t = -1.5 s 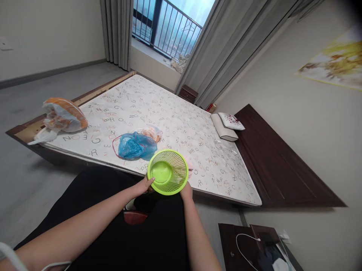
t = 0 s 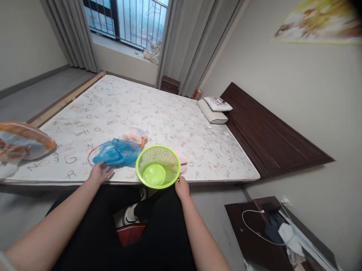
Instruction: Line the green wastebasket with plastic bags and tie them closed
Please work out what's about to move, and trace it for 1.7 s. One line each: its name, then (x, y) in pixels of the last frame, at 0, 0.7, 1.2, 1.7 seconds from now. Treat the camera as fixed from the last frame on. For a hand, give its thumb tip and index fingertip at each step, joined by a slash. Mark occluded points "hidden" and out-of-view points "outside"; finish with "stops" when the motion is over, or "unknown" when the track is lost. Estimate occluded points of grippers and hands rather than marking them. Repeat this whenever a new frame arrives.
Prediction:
green plastic wastebasket: (158, 167) (167, 166) (167, 166) hidden
blue plastic bag with red drawstring: (118, 153) (101, 195) (135, 199) (153, 154)
right hand: (177, 177)/(174, 177) (130, 172)/(138, 165) (167, 208)/(143, 189) (179, 164)/(179, 158)

